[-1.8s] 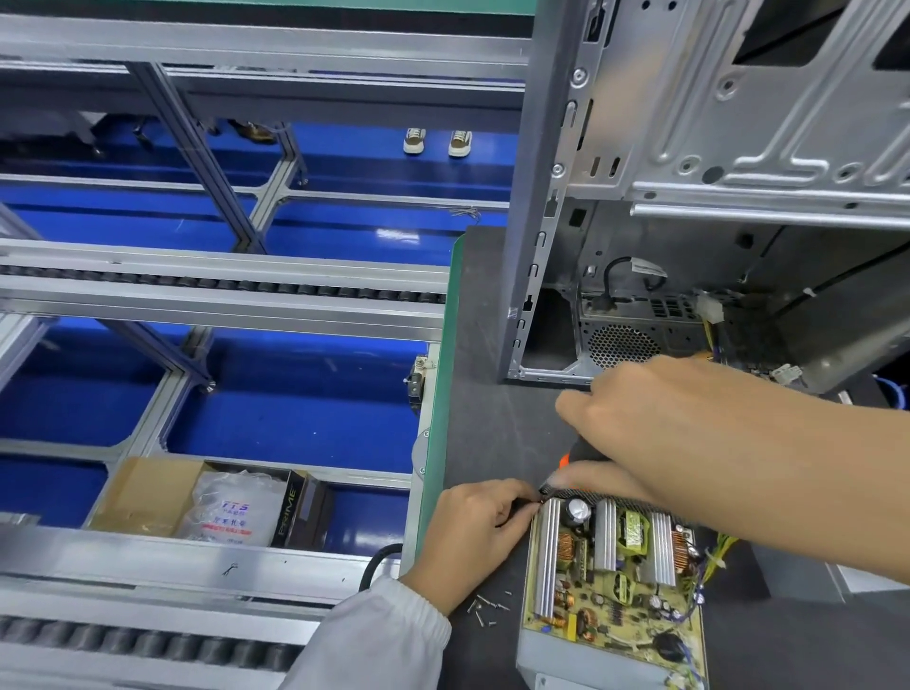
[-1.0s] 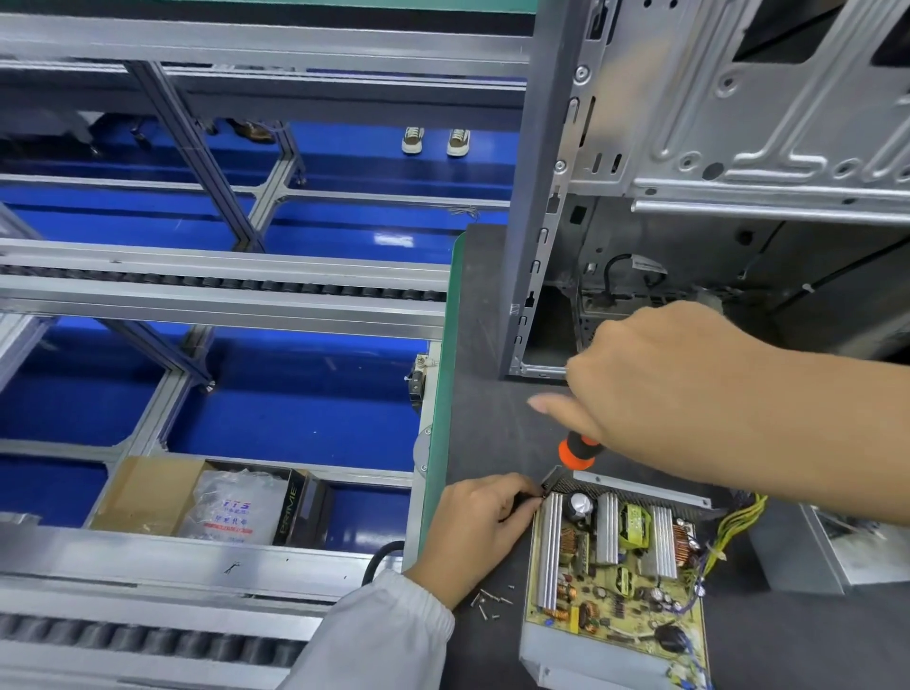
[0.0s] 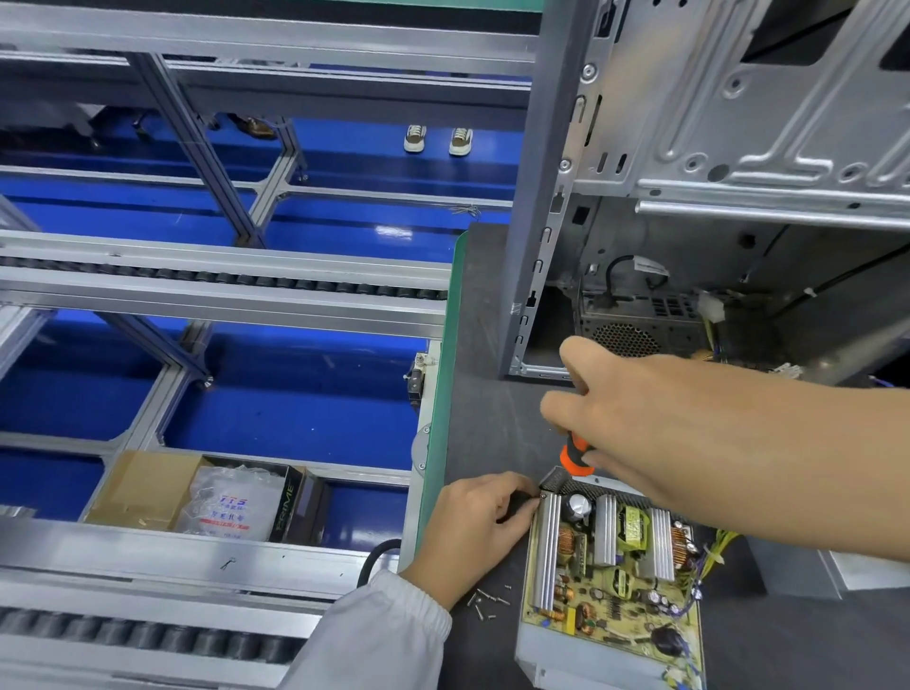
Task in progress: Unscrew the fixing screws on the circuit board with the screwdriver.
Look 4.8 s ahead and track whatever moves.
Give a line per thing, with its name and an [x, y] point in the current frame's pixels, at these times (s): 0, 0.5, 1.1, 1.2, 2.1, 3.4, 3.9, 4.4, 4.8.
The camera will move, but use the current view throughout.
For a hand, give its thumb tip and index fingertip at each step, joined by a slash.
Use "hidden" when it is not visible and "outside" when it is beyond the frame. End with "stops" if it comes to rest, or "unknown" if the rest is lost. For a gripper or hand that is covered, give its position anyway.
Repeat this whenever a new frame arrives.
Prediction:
orange and black screwdriver: [579, 451] [566, 456] [570, 453] [574, 453] [883, 502] outside [883, 539] [876, 539] [869, 538]
left hand: [539, 499]/[536, 491] [537, 490]/[538, 490] [538, 489]/[537, 487] [541, 493]/[536, 489] [593, 407]/[618, 449] [682, 499]/[684, 504] [705, 509]/[676, 494] [713, 511]/[686, 495] [713, 513]/[683, 495]
right hand: [603, 441]/[574, 420] [587, 452]/[561, 429] [573, 453]/[561, 430] [574, 454]/[561, 428] [845, 495]/[869, 469] outside [870, 525]/[877, 491] [854, 526]/[869, 494] [847, 527]/[861, 495]

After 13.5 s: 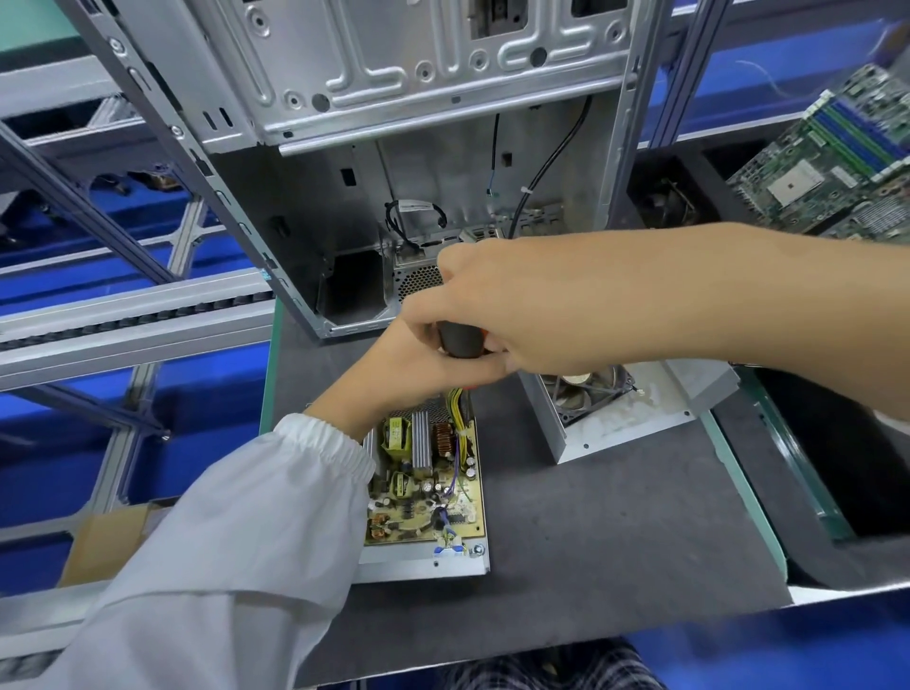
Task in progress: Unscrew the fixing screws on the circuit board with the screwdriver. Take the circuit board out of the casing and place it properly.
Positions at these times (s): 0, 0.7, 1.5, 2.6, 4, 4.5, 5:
orange and black screwdriver: hidden [514, 317] [524, 373] [560, 490] [549, 485] stops
yellow power supply circuit board with wires: [415, 481] [415, 481] [415, 481] [395, 494] [400, 501] stops
left hand: [494, 372]/[493, 343] [460, 416]/[440, 393] [291, 426]/[324, 444] [326, 469]/[303, 515] [342, 472]/[328, 505] [333, 467]/[316, 508] [331, 467]/[310, 512]

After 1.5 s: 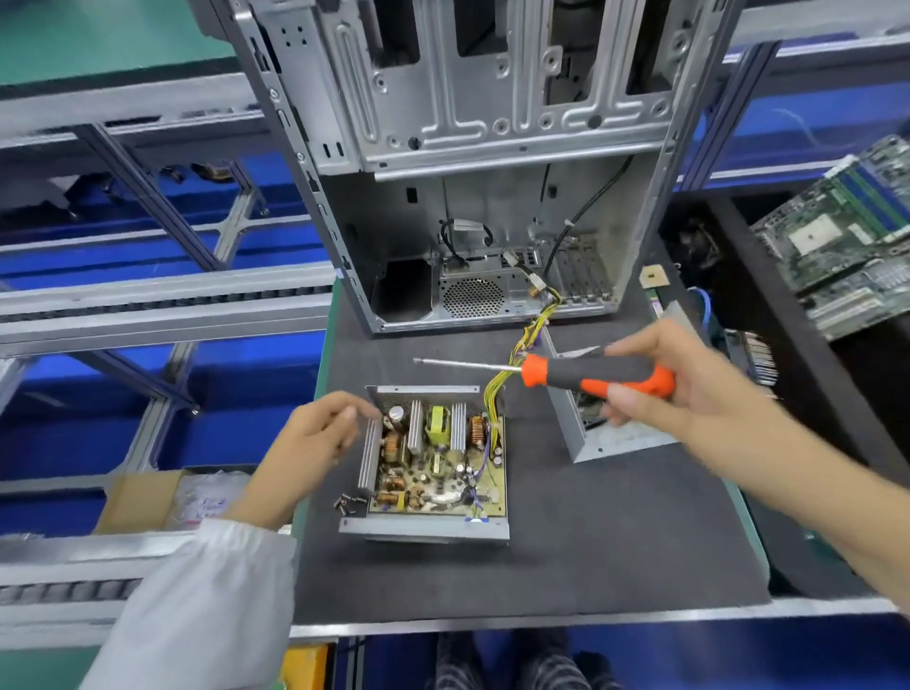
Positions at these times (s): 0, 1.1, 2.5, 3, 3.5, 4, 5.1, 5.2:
orange and black screwdriver: [563, 373] [571, 480] [555, 468] stops
yellow power supply circuit board with wires: [435, 460] [432, 469] [434, 477] [434, 472] [434, 475] [430, 460] [427, 483] [425, 486]
left hand: [353, 402]/[379, 420] [377, 442]/[357, 477] [388, 448]/[373, 474] [382, 441]/[364, 474] [381, 441]/[359, 477] [365, 437]/[337, 476] [342, 422]/[352, 444] [361, 400]/[378, 386]
right hand: [613, 400]/[606, 362] [580, 526]/[602, 499] [442, 540]/[464, 566] [452, 519]/[465, 558] [460, 513]/[456, 528] [447, 527]/[451, 519] [465, 455]/[475, 441] [466, 454]/[475, 441]

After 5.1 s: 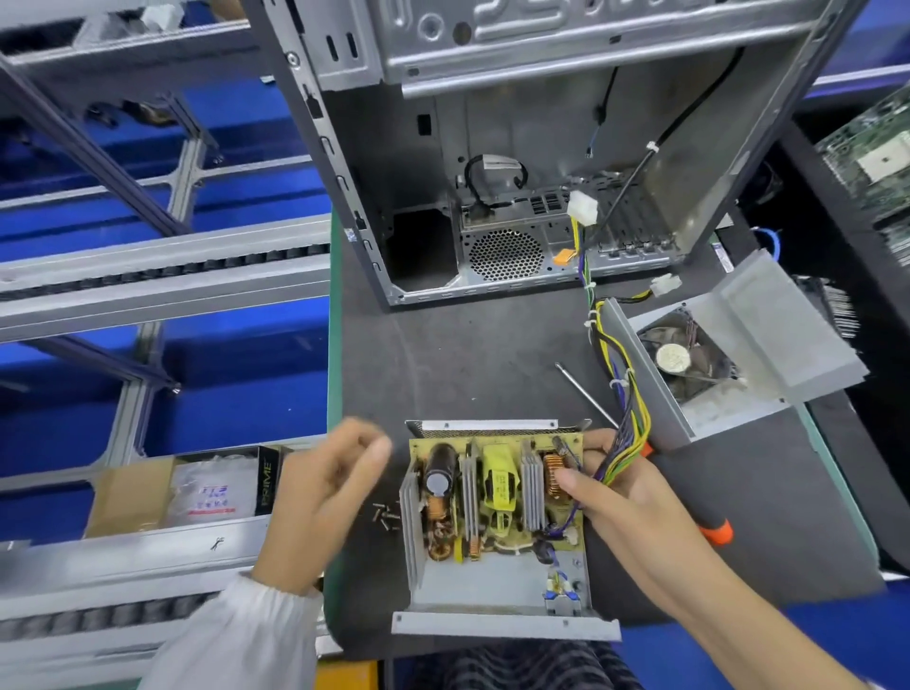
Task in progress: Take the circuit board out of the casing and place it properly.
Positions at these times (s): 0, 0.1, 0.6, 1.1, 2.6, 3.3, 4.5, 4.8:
orange and black screwdriver: [668, 475] [668, 475] [668, 475] [668, 475] [668, 475] [668, 475] [634, 456] [658, 506]
yellow power supply circuit board with wires: [493, 495] [491, 499] [494, 497] [509, 363] [503, 326] [515, 328] [549, 358] [549, 358]
grey metal power supply base tray: [495, 555] [495, 555] [496, 554] [467, 472] [402, 452] [389, 410] [424, 361] [424, 361]
left hand: [389, 437]/[398, 457] [405, 403]/[421, 381] [440, 435]/[449, 423] [367, 378]/[382, 385] [295, 413]/[308, 418] [295, 358]/[308, 362] [295, 265]/[312, 285] [492, 403]/[432, 404]
right hand: [555, 471]/[548, 442] [555, 470]/[548, 441] [563, 475]/[562, 445] [603, 369]/[583, 357] [582, 333]/[559, 326] [577, 341]/[562, 337] [625, 557]/[637, 484] [682, 604]/[682, 553]

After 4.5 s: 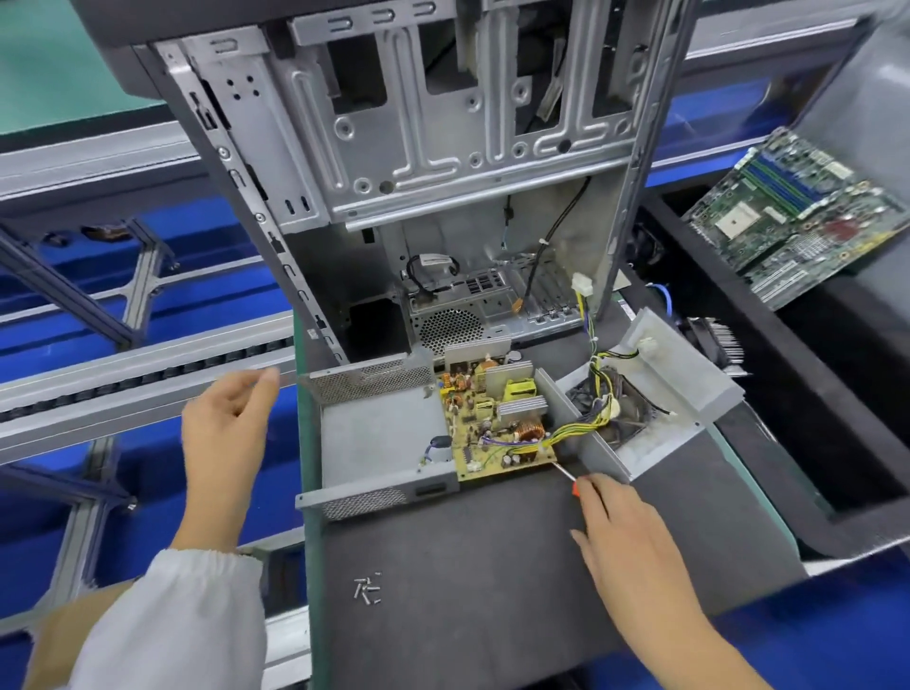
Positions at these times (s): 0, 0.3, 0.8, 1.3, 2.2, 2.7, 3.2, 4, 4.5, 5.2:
orange and black screwdriver: [579, 489] [607, 532] [547, 497] stops
yellow power supply circuit board with wires: [498, 415] [498, 415] [498, 415] [498, 415] [498, 415] [498, 415] [485, 387] [490, 401] stops
grey metal power supply cover with fan: [648, 398] [648, 398] [648, 398] [648, 398] [648, 398] [648, 398] [646, 398] [663, 388] [718, 419] [679, 478]
left hand: [267, 366]/[282, 380] [447, 461]/[399, 471] [436, 462]/[398, 489] [430, 461]/[415, 487] [405, 484]/[423, 482] [406, 478]/[414, 487] [598, 450]/[547, 424] [558, 399]/[561, 412] [568, 394]/[550, 423] [542, 477]/[517, 450]
right hand: [591, 587]/[589, 516] [647, 622]/[636, 572] [440, 539]/[453, 473] [436, 495]/[437, 463] [445, 497]/[448, 466] [455, 504]/[450, 453] [628, 506]/[649, 451] [756, 447]/[743, 444] [802, 517]/[795, 498] [674, 567]/[659, 557]

